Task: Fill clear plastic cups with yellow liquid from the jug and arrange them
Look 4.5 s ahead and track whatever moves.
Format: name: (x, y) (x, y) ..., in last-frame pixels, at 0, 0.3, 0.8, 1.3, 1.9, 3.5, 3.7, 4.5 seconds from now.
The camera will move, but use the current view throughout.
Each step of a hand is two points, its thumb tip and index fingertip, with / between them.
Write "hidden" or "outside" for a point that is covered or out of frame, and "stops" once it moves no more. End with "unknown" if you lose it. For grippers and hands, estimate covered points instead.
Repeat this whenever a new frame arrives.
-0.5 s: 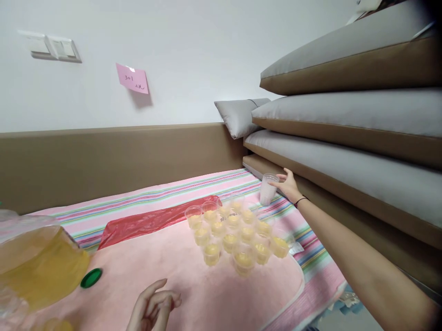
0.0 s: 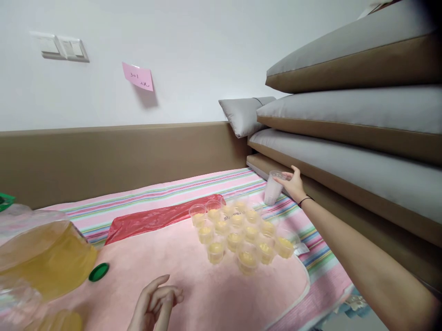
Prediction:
large open plastic jug with green handle: (28, 308) (28, 308) (28, 308) (28, 308) (28, 308) (60, 306) (65, 308) (107, 282)
clear plastic cup: (276, 179) (278, 173) (253, 192) (200, 304) (195, 314) outside stops
right hand: (273, 178)/(291, 165) (276, 171)/(294, 158) (256, 198)/(270, 164) (197, 317)/(215, 256) outside/(205, 270) outside outside/(21, 326) outside

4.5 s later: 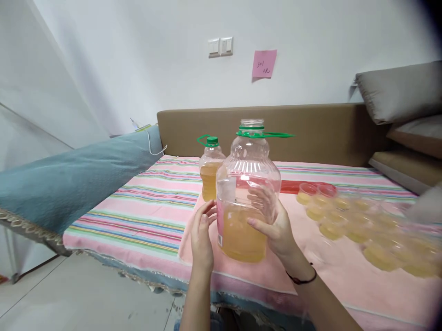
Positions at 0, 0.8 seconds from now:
large open plastic jug with green handle: (247, 198) outside
right hand: (247, 218)/(256, 189) outside

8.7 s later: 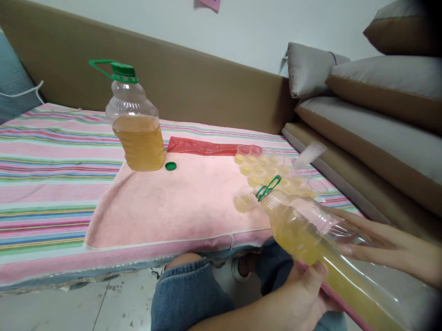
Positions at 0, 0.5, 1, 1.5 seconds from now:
large open plastic jug with green handle: (331, 253) (331, 253) (329, 243) (267, 210)
left hand: (320, 270)/(335, 248) (318, 266)/(334, 245) (322, 250)/(305, 223) (260, 254)/(233, 194)

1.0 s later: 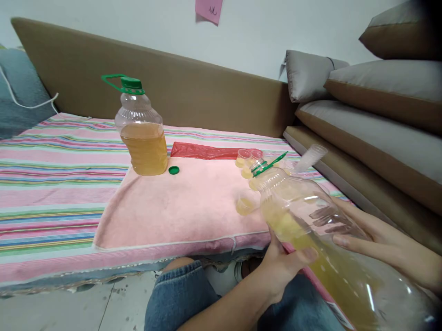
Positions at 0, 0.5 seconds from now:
large open plastic jug with green handle: (326, 244) (264, 212)
left hand: (317, 250)/(304, 224) (256, 252)/(232, 196)
right hand: (328, 231)/(316, 191) (271, 242)/(277, 180)

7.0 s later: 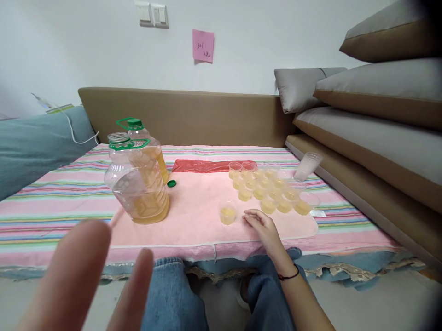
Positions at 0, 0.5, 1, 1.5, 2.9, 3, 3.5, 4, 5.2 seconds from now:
clear plastic cup: (228, 213) (228, 213) (228, 213) (229, 213) (254, 202) stops
right hand: (245, 215)/(244, 213) (244, 216)/(245, 214) (245, 215)/(244, 213) (240, 217)/(240, 213) (261, 209)/(263, 205) stops

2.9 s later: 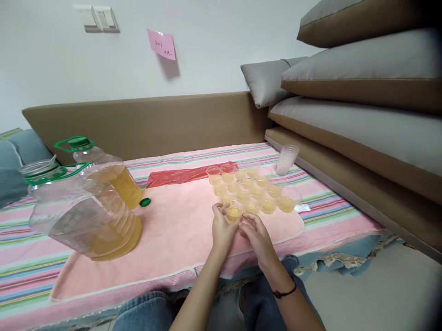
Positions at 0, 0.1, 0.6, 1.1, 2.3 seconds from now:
left hand: (240, 217)/(225, 206) (240, 217)/(225, 206) (232, 224)/(223, 208) (222, 227)/(216, 218) (228, 226)/(218, 220)

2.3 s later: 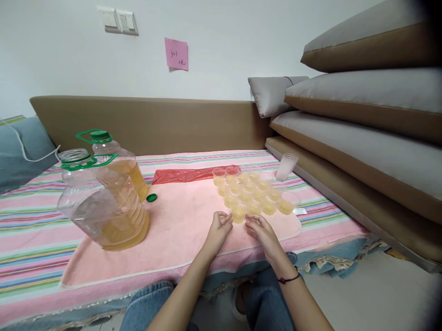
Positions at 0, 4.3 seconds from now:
right hand: (246, 220)/(248, 217) (293, 136)/(314, 118)

